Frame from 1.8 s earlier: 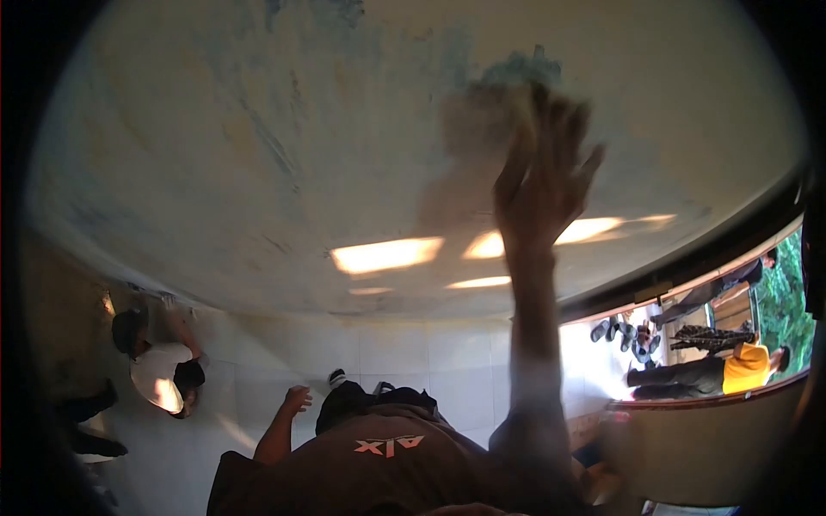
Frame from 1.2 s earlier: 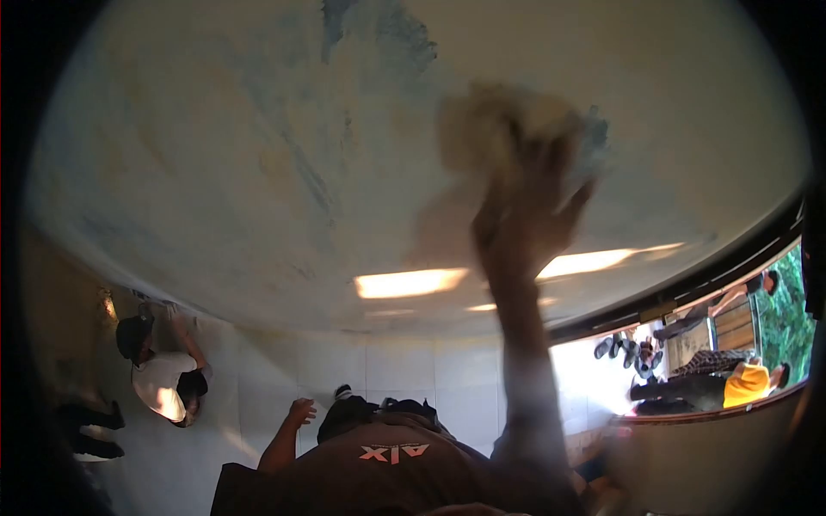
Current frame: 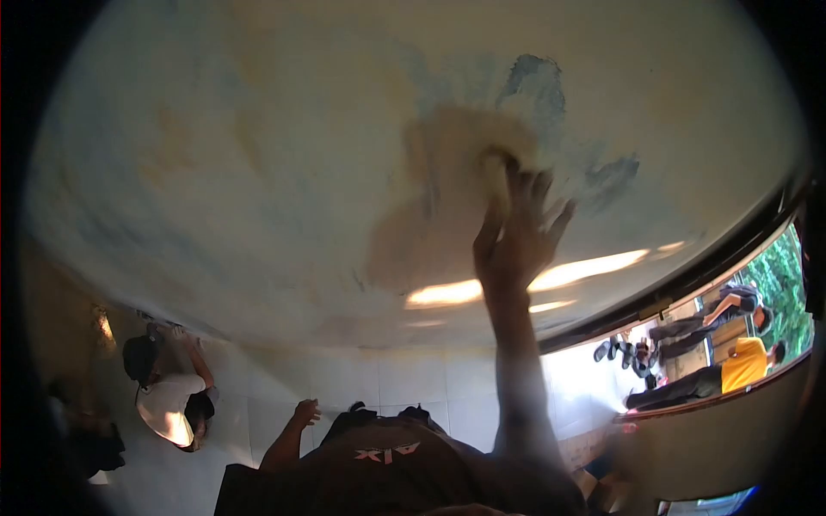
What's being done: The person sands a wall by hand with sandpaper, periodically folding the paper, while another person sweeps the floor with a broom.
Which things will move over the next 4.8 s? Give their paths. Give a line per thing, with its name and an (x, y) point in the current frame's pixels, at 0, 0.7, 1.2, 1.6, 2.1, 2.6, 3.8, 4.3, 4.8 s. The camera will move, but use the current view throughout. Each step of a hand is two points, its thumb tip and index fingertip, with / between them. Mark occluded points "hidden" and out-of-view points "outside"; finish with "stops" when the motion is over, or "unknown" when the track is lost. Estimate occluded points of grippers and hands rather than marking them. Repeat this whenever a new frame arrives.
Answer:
folded beige sandpaper: (506, 175) (413, 252) (481, 416) (502, 426) (479, 411) (456, 403) (448, 434) (417, 437) (415, 428)
left hand: (317, 398)/(318, 403) (366, 347)/(369, 335) (463, 437)/(482, 401) (514, 448)/(515, 418) (484, 411)/(484, 408) (460, 409)/(458, 397) (453, 465)/(446, 420) (424, 439)/(424, 421) (407, 426)/(417, 402)
right hand: (497, 191)/(519, 157) (402, 277)/(403, 251) (504, 408)/(479, 402) (516, 417)/(496, 425) (491, 415)/(477, 425) (477, 411)/(461, 417) (455, 417)/(451, 411) (427, 419)/(422, 413) (426, 429)/(422, 403)

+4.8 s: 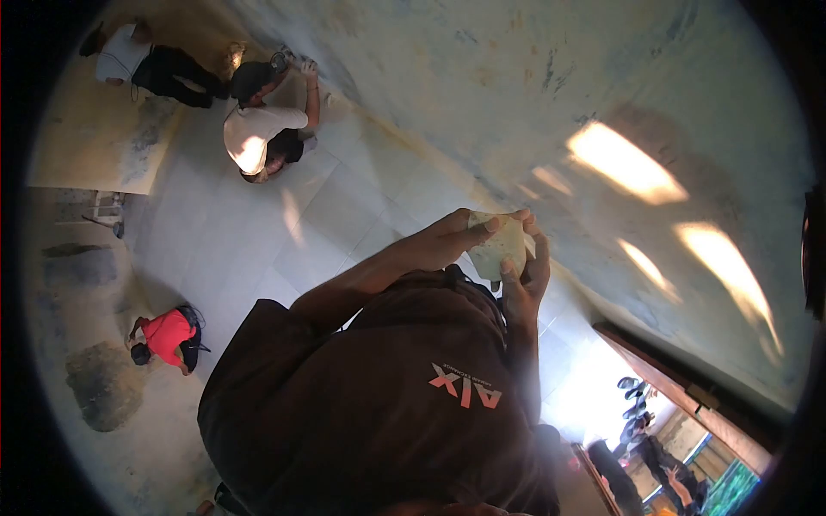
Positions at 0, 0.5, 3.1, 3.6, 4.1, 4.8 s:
left hand: (501, 224)/(524, 218) (510, 224)/(523, 235) unknown
right hand: (507, 254)/(524, 228) (496, 248)/(492, 237) unknown

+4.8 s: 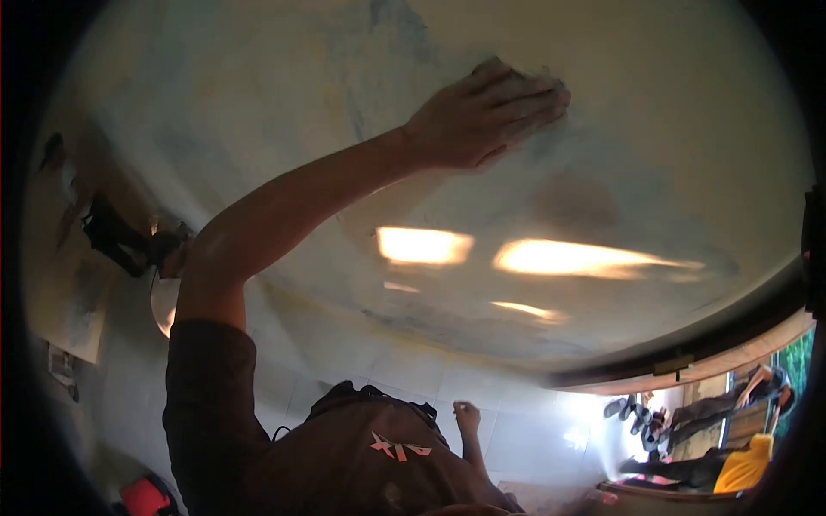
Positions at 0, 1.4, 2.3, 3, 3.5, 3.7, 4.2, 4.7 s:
folded beige sandpaper: (514, 88) (577, 175) (566, 132) (490, 217) (451, 235) (438, 240) (529, 87) (509, 167)
left hand: (490, 45)/(499, 17) (567, 156)/(602, 141) (555, 160)/(586, 135) (491, 230)/(518, 219) unknown
right hand: (455, 403)/(457, 405) (457, 444)/(456, 442) (461, 462)/(458, 463) (448, 460)/(444, 462) unknown

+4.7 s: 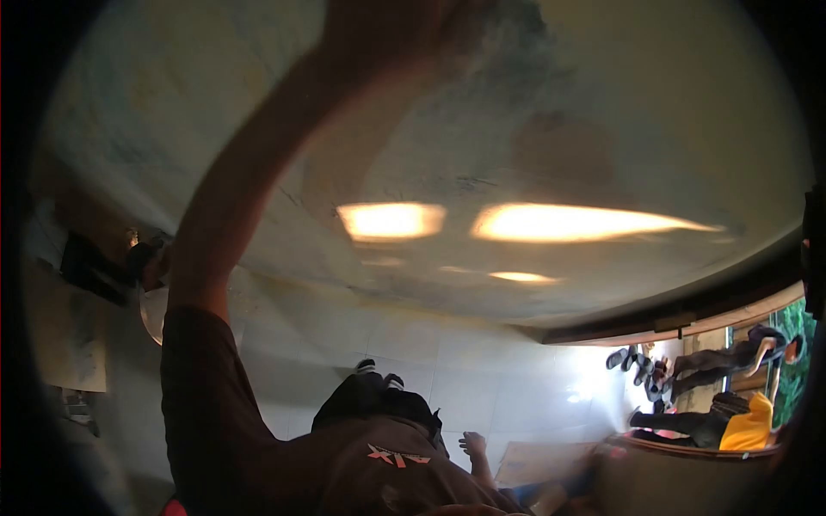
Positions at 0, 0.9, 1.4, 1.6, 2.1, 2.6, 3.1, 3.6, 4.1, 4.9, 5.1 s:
folded beige sandpaper: (480, 115) (462, 215) (455, 234) (452, 240) (429, 240) (407, 241) (387, 241) (382, 255) (356, 223) (347, 246) (330, 209)
left hand: (465, 26)/outside (454, 231)/(476, 221) (429, 61)/(454, 24) (453, 257)/(472, 247) (466, 175)/(482, 160) (431, 181)/(446, 161) (387, 253)/(403, 247) (382, 267)/(397, 262) (360, 236)/(370, 225) (363, 259)/(353, 237) (350, 226)/(332, 202)
right hand: (464, 432)/(463, 432) (432, 439)/(432, 441) (413, 448)/(411, 450) (417, 449)/(416, 450) (440, 455)/(439, 457) (419, 451)/(417, 453) (416, 447)/(415, 449) (406, 429)/(405, 431) (409, 433)/(409, 436) (403, 425)/(401, 427) (398, 421)/(397, 423)

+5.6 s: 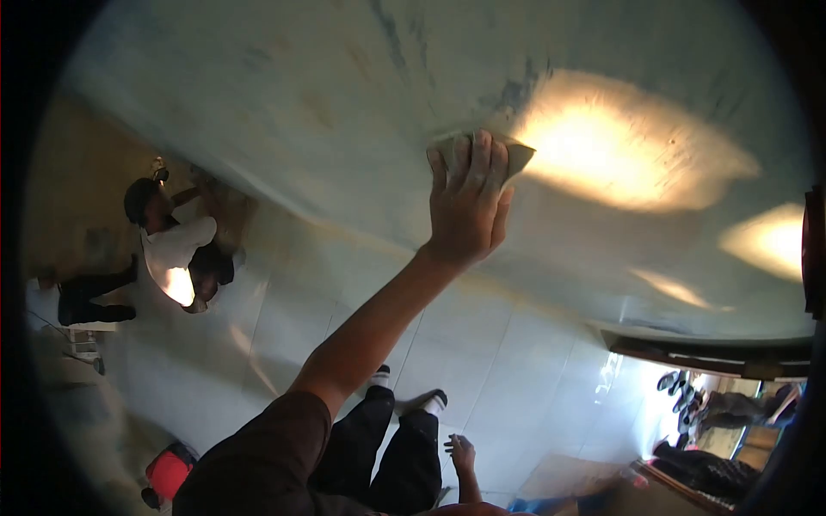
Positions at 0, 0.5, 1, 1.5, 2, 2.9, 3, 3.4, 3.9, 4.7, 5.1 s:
folded beige sandpaper: (480, 155) (490, 117) (473, 131) (479, 118) (492, 104) (441, 388) (441, 392) (440, 393) (438, 387) (452, 392) (461, 368)
left hand: (507, 194)/(496, 140) (527, 155)/(512, 82) (500, 172)/(495, 116) (523, 168)/(520, 114) (539, 158)/(518, 87) (431, 368)/(440, 374) (435, 371)/(440, 378) (437, 400)/(439, 380) (419, 405)/(431, 369) (439, 404)/(441, 369) (452, 386)/(452, 345)
right hand: (454, 435)/(450, 436) (448, 437)/(442, 439) (451, 429)/(446, 431) (438, 431)/(435, 434) (429, 418)/(424, 420) (445, 401)/(436, 388) (445, 399)/(437, 391) (447, 397)/(442, 390) (466, 396)/(444, 379) (466, 394)/(457, 383) (489, 379)/(470, 359)

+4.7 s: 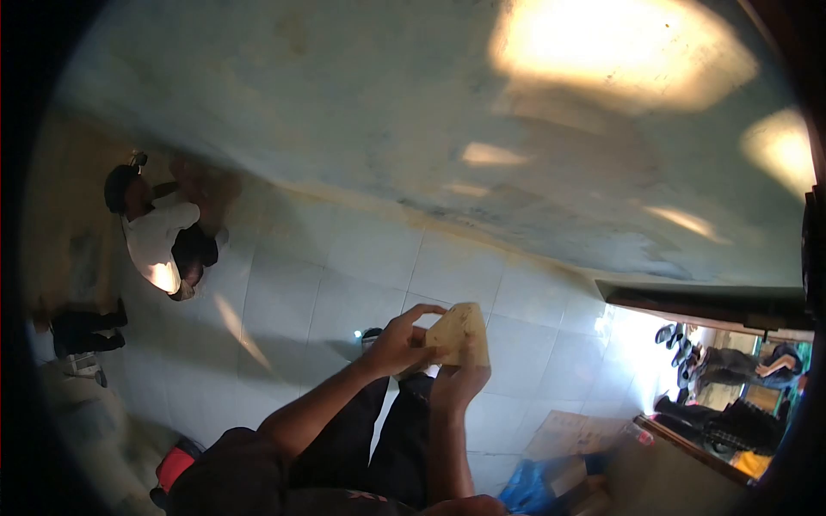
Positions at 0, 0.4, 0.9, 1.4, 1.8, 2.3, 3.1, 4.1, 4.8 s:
folded beige sandpaper: (458, 337) (467, 306) (581, 305) (558, 37) (516, 28) (511, 31) (517, 5) (460, 101) (498, 24)
left hand: (446, 352)/(443, 313) (460, 326)/(455, 283) (436, 324)/(430, 283) (376, 380)/(370, 361) (364, 375)/(360, 363) (343, 368)/(338, 364) (330, 367)/(325, 362) (321, 360)/(320, 354) (322, 365)/(322, 360)
right hand: (475, 337)/(463, 326) (500, 316)/(476, 295) (597, 332)/(596, 300) (515, 48)/(556, 15) (482, 42)/(517, 2) (476, 36)/outside (469, 13)/outside (424, 108)/(441, 83) (444, 45)/outside

